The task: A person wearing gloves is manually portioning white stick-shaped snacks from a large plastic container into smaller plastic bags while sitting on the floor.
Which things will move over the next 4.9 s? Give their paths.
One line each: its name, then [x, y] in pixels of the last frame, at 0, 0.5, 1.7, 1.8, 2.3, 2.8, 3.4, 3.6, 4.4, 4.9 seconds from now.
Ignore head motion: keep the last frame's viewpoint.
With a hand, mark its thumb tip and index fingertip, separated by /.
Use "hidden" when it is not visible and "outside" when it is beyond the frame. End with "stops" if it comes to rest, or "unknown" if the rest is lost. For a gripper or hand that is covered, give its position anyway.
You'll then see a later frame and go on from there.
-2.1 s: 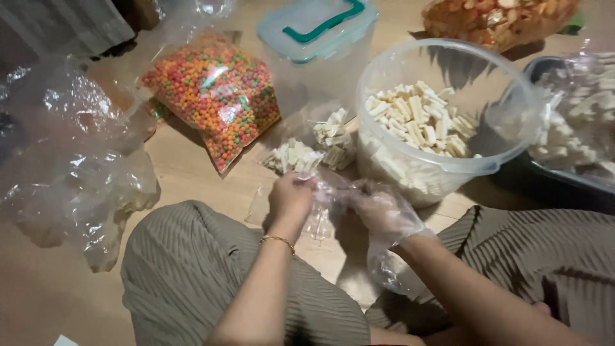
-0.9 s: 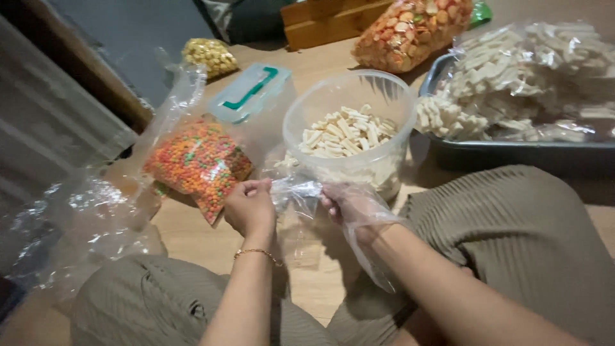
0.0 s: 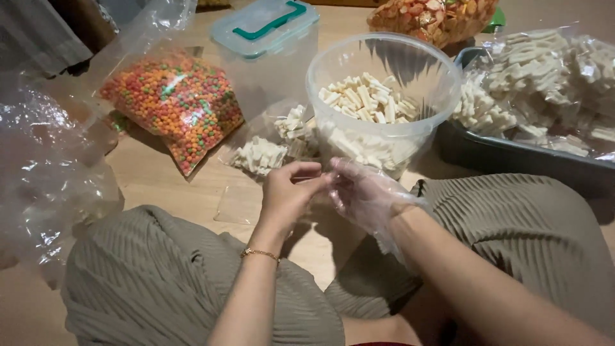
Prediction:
small clear zip bag: [322, 187] [316, 178] [302, 169] [301, 174] [290, 163] [320, 174] [321, 175] [323, 175] [313, 89] [361, 100]
round clear plastic tub of white snack sticks: [381, 106] [381, 106] [381, 106] [381, 106] [381, 106] [377, 90] [370, 94] [380, 98] [379, 118] [379, 118]
handful of white snack sticks: hidden hidden hidden hidden hidden hidden hidden hidden [374, 106] [420, 22]
left hand: [332, 179]/[318, 164] [313, 168]/[317, 160] [303, 176]/[292, 161] [288, 176]/[286, 167] [265, 154]/[277, 148] [307, 167]/[332, 137] [302, 161]/[321, 156] [305, 160]/[323, 154] [297, 68]/[301, 52] [345, 76]/[361, 73]
right hand: [324, 159]/[329, 166] [314, 163]/[317, 155] [306, 169]/[312, 172] [311, 172]/[317, 170] [367, 121]/[369, 116] [358, 148]/[350, 144] [341, 144]/[346, 115] [348, 145]/[350, 121] [367, 115]/[367, 110] [425, 53]/[411, 29]

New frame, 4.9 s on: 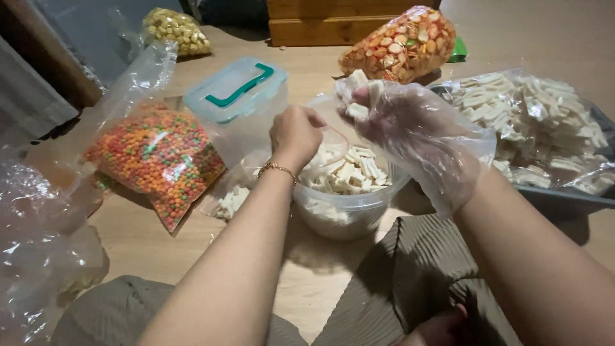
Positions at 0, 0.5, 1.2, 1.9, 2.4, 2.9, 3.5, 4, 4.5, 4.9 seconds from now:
small clear zip bag: [327, 152] [333, 152] [334, 146] [337, 148] [337, 145] [342, 146] [353, 139] [344, 137] [341, 130] [348, 115]
handful of white snack sticks: [361, 96] [346, 139] [347, 119] [347, 118] hidden hidden hidden hidden hidden hidden
left hand: [310, 132]/[324, 128] [321, 133]/[329, 134] [313, 127]/[325, 133] [317, 127]/[326, 136] [316, 129]/[324, 140] [333, 121]/[340, 121] [344, 124]/[348, 125] [328, 112]/[332, 114] [296, 105]/[303, 111] [332, 113]/[296, 125]
right hand: [370, 122]/[355, 101] [361, 160]/[354, 145] [371, 143]/[358, 125] [350, 129]/[354, 116] [350, 133]/[350, 126] [340, 129]/[359, 115] [359, 132]/[359, 118] [369, 129]/[366, 119] [373, 122]/[364, 118] [363, 101]/[362, 96]

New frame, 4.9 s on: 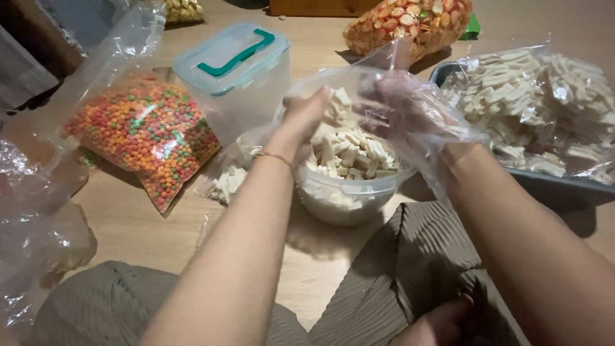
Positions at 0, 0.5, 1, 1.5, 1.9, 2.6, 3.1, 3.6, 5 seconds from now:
small clear zip bag: [354, 94] [356, 88] [348, 94] [340, 106] [331, 125] [322, 117] [333, 126] stops
left hand: [337, 91]/[296, 104] [292, 73]/[306, 77] [282, 65]/[304, 87] [351, 89]/[319, 65] [310, 110]/[326, 105] [304, 118]/[315, 107] [330, 128]/[331, 104] [329, 131]/[337, 100] [329, 136]/[346, 100]
right hand: [372, 79]/[370, 73] [370, 101]/[370, 97] [370, 101]/[365, 115] [352, 115]/[354, 112] [361, 142]/[343, 124] [353, 120]/[358, 109] [354, 111]/[362, 103] [350, 118]/[351, 123] [341, 103]/[348, 113]

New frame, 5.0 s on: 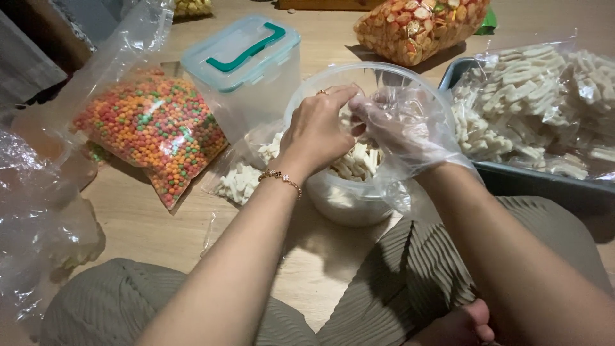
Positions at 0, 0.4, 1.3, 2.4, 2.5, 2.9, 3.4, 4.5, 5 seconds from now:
small clear zip bag: [350, 120] [349, 120] [351, 115] [316, 110] [305, 103] [266, 93] [250, 178] [280, 176] [277, 189]
left hand: [341, 133]/[360, 95] [338, 133]/[357, 100] [345, 132]/[355, 102] [286, 95]/[287, 76] [273, 95]/[264, 81] [224, 84]/[208, 86] [208, 128]/[231, 113] [260, 143]/[273, 148] [236, 153]/[247, 151]
right hand: [355, 99]/[362, 109] [369, 115]/[374, 98] [351, 122]/[360, 114] [387, 100]/[366, 81] [347, 140]/[340, 136] [342, 96]/[340, 81] [231, 174]/[267, 127] [274, 177]/[288, 170] [284, 196]/[294, 193]

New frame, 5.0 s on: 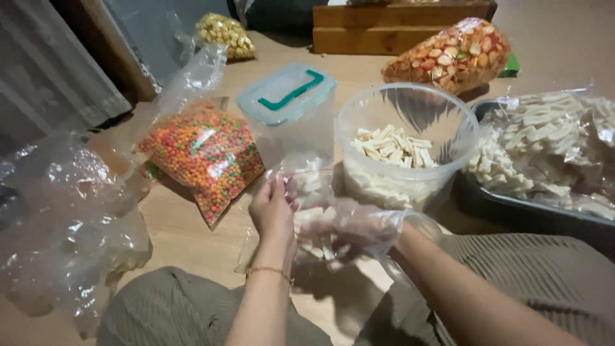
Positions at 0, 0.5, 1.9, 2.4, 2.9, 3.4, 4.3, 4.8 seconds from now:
small clear zip bag: [311, 210] [302, 196] [290, 178] [291, 185] [295, 188] [311, 194] [308, 177] [308, 175]
left hand: [277, 176]/[286, 176] [306, 203]/[299, 207] [288, 182]/[288, 183] [303, 193]/[296, 176] [304, 191]/[303, 183] [314, 191]/[308, 183] [320, 208]/[299, 195] [314, 209]/[285, 195]
right hand: [317, 216]/[327, 214] [323, 231]/[328, 227] [317, 207]/[319, 188] [313, 207]/[315, 173] [318, 199]/[318, 181] [320, 195]/[324, 184] [317, 192]/[319, 178] [320, 190]/[321, 174]

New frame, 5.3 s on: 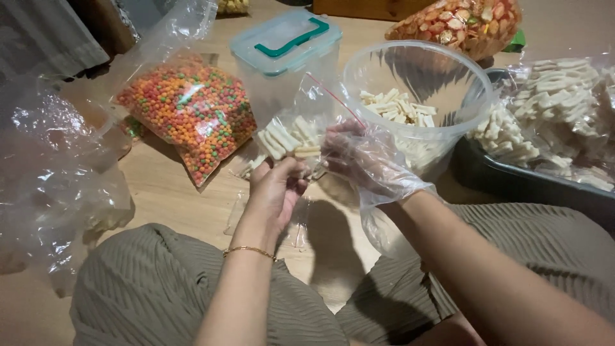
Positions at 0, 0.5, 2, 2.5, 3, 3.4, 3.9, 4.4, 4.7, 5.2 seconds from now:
small clear zip bag: [303, 133] [305, 141] [291, 154] [291, 156] [311, 154] [310, 143] [315, 144] [312, 141] [309, 134] [321, 134]
left hand: [306, 164]/[294, 159] [319, 157]/[292, 149] [295, 167]/[278, 153] [295, 170]/[281, 152] [329, 194]/[297, 107] [323, 158]/[301, 112] [325, 164]/[312, 117] [326, 152]/[301, 122] [332, 142]/[298, 114] [341, 146]/[314, 117]
right hand: [311, 152]/[321, 136] [312, 160]/[323, 150] [338, 139]/[329, 132] [340, 157]/[328, 121] [311, 158]/[309, 125] [327, 141]/[319, 125] [311, 137]/[308, 138] [337, 105]/[335, 108] [369, 127]/[365, 130] [375, 136]/[375, 128]

